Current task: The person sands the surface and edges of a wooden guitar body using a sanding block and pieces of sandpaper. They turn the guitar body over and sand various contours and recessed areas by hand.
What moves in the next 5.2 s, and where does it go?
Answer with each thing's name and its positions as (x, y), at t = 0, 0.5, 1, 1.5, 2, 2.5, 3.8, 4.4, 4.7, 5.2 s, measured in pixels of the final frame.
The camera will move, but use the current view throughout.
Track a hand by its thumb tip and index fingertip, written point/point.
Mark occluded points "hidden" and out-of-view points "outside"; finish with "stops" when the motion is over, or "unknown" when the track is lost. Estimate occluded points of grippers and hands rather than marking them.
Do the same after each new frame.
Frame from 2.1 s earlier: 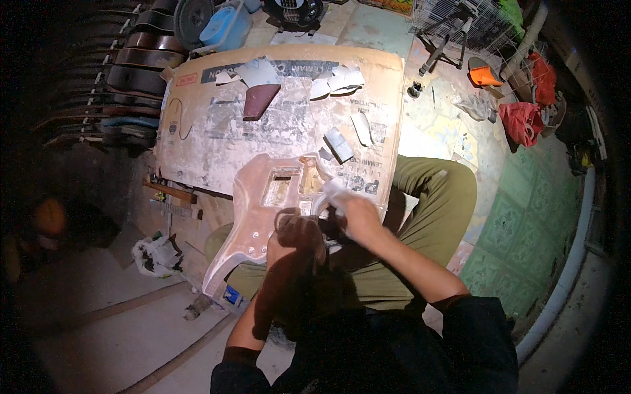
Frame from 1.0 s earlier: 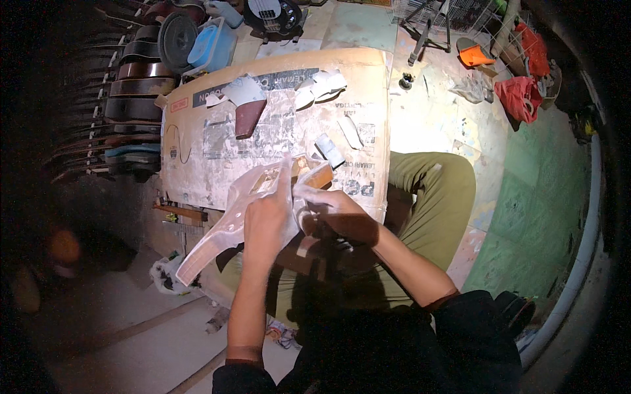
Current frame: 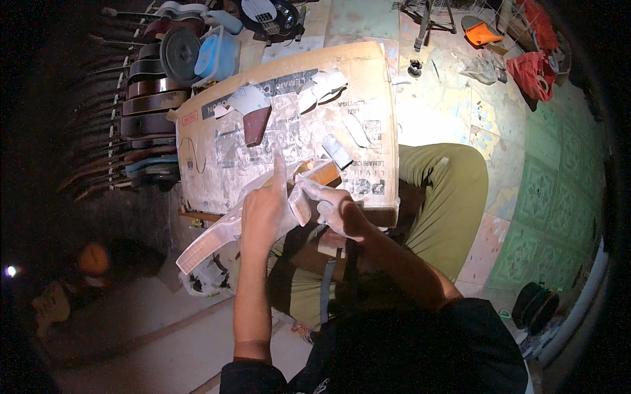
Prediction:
wooden guitar body: (266, 205) (270, 201) (278, 182) (276, 179) (277, 182) (285, 170) (292, 176) (290, 179) (293, 176) (286, 190)
small gray sandpaper piece: (303, 183) (317, 168) (326, 121) (271, 158) (303, 110) (257, 169) (261, 179) (274, 174) (276, 175) (316, 129)
left hand: (272, 198)/(271, 151) (273, 197)/(275, 151) (274, 186)/(267, 155) (269, 183)/(263, 166) (266, 188)/(262, 172) (252, 163)/(262, 158) (226, 172)/(273, 153) (224, 172)/(273, 147) (224, 169)/(269, 145) (264, 177)/(262, 153)
right hand: (322, 210)/(298, 191) (332, 186)/(316, 167) (337, 163)/(322, 128) (293, 177)/(276, 156) (307, 151)/(296, 134) (278, 201)/(257, 170) (290, 211)/(265, 181) (296, 223)/(262, 191) (296, 211)/(274, 184) (325, 164)/(307, 148)

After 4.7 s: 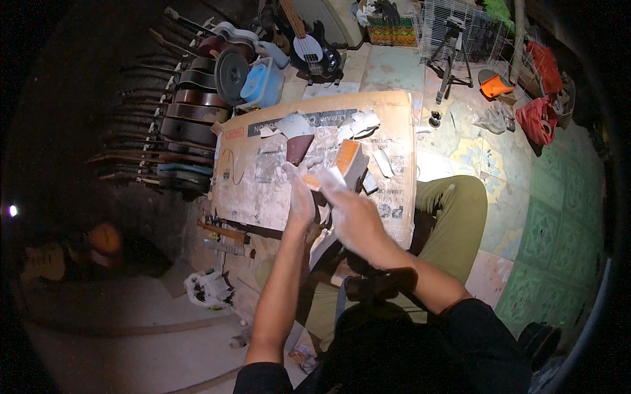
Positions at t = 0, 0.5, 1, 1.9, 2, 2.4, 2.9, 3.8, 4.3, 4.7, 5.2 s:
wooden guitar body: (333, 185) (327, 195) (323, 199) (328, 201) (333, 198) (330, 197) (325, 203) (320, 206) (324, 207) (327, 230) (333, 241)
small gray sandpaper piece: (325, 177) (353, 155) (336, 175) (337, 179) (355, 158) (368, 146) (354, 172) (349, 173) (373, 166) (355, 190) (392, 189)
left hand: (282, 167)/(317, 160) (314, 179)/(311, 164) (327, 195)/(307, 164) (331, 206)/(315, 165) (333, 204)/(315, 161) (323, 212)/(305, 172) (313, 221)/(300, 193) (304, 222)/(296, 209) (309, 226)/(300, 203) (317, 251)/(309, 228) (320, 266)/(322, 254)
right hand: (335, 208)/(322, 184) (357, 185)/(344, 170) (351, 189)/(337, 173) (356, 197)/(338, 177) (365, 187)/(350, 169) (373, 167)/(366, 141) (362, 190)/(355, 162) (359, 192)/(352, 164) (379, 186)/(370, 165) (381, 202)/(360, 182) (406, 207)/(388, 193)

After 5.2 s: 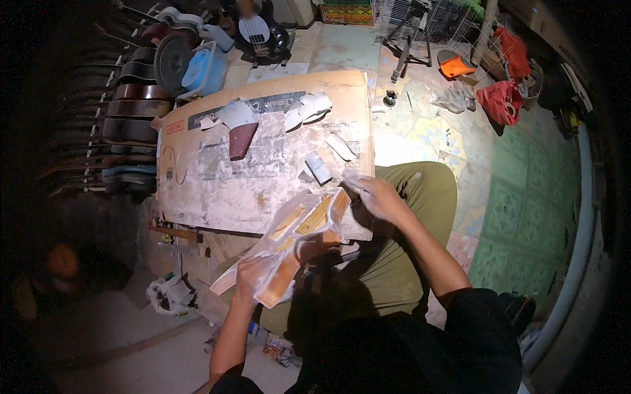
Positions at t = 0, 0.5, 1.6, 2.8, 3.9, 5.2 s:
wooden guitar body: (289, 241) (288, 241) (283, 230) (278, 203) (269, 227) (281, 217)
sanding block wrapped in sandpaper: (317, 167) (317, 167) (317, 167) (264, 150) (287, 164) (310, 156)
small gray sandpaper piece: (349, 179) (339, 187) (339, 181) (342, 142) hidden hidden
left hand: (278, 269)/(278, 258) (278, 266)/(275, 253) (269, 251)/(258, 227) (273, 216)/(253, 182) (280, 225)/(264, 186) (300, 214)/(289, 176)
right hand: (366, 198)/(345, 183) (355, 208)/(332, 194) (351, 199)/(343, 178) (340, 147)/(345, 143) (293, 183)/(296, 139) (313, 154)/(303, 160)

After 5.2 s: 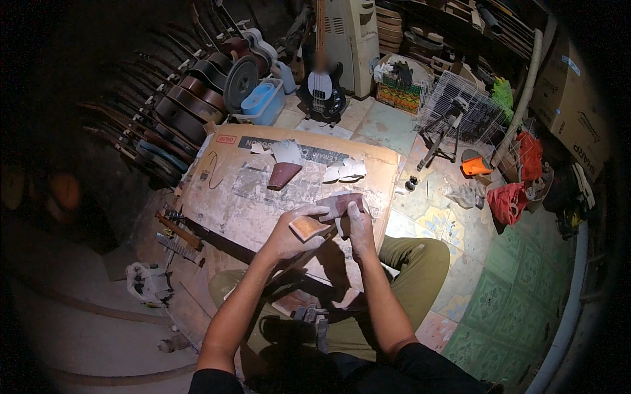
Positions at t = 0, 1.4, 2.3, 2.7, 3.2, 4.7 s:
wooden guitar body: (308, 241) (312, 262) (314, 254) stops
sanding block wrapped in sandpaper: (340, 206) (366, 246) (377, 248) (375, 242) (371, 239) (354, 251)
left hand: (325, 243)/(324, 212) (345, 258)/(331, 211) (354, 249)/(353, 203) (355, 253)/(355, 209) (353, 255)/(354, 211) (341, 262)/(341, 210)
right hand: (349, 201)/(338, 205) (345, 250)/(353, 231) (359, 250)/(371, 229) (356, 255)/(371, 234) (354, 250)/(368, 228) (347, 254)/(357, 240)

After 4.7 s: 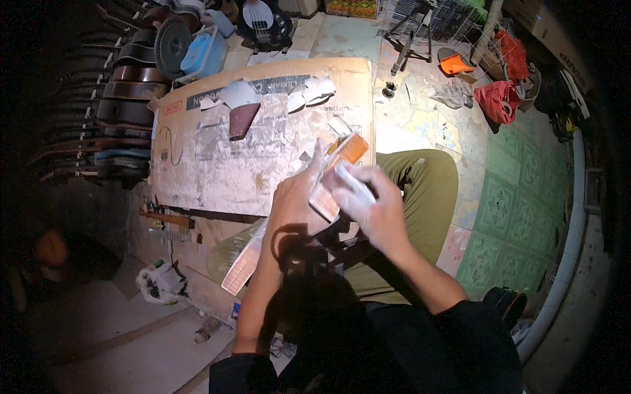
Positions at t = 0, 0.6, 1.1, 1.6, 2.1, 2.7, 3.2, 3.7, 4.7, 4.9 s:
sanding block wrapped in sandpaper: (346, 184) (360, 214) (352, 212) (348, 216) (350, 222) (342, 201) (330, 212) (341, 221) (373, 190) (363, 185)
left hand: (334, 207)/(316, 145) (343, 208)/(325, 147) (336, 204)/(313, 142) (338, 202)/(329, 165) (333, 201)/(332, 169) (328, 205)/(328, 168) (322, 205)/(325, 170) (324, 205)/(327, 162) (336, 197)/(339, 174) (341, 204)/(341, 167)
right hand: (339, 201)/(346, 179) (352, 218)/(361, 195) (344, 214)/(349, 193) (339, 228)/(347, 199) (337, 227)/(347, 202) (332, 220)/(342, 193) (326, 226)/(337, 198) (326, 232)/(337, 202) (365, 204)/(372, 178) (353, 201)/(360, 177)

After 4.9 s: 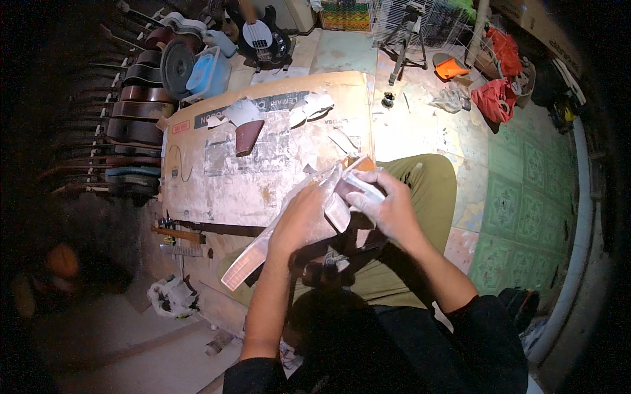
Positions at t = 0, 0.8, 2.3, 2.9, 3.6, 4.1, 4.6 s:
wooden guitar body: (301, 212) (309, 223) (308, 220) (314, 219) (310, 222) (307, 222) (304, 220)
sanding block wrapped in sandpaper: (359, 189) (363, 231) (352, 198) (377, 169) (360, 206) (359, 213) (356, 216)
left hand: (340, 209)/(338, 175) (334, 227)/(329, 224) (336, 236)/(326, 225) (330, 236)/(325, 232) (329, 232)/(330, 231) (321, 234)/(325, 233) (320, 237)/(322, 227)
right hand: (350, 204)/(356, 182) (364, 238)/(357, 209) (347, 221)/(346, 198) (367, 185)/(369, 169) (357, 212)/(359, 194) (357, 223)/(353, 202) (350, 227)/(351, 205)

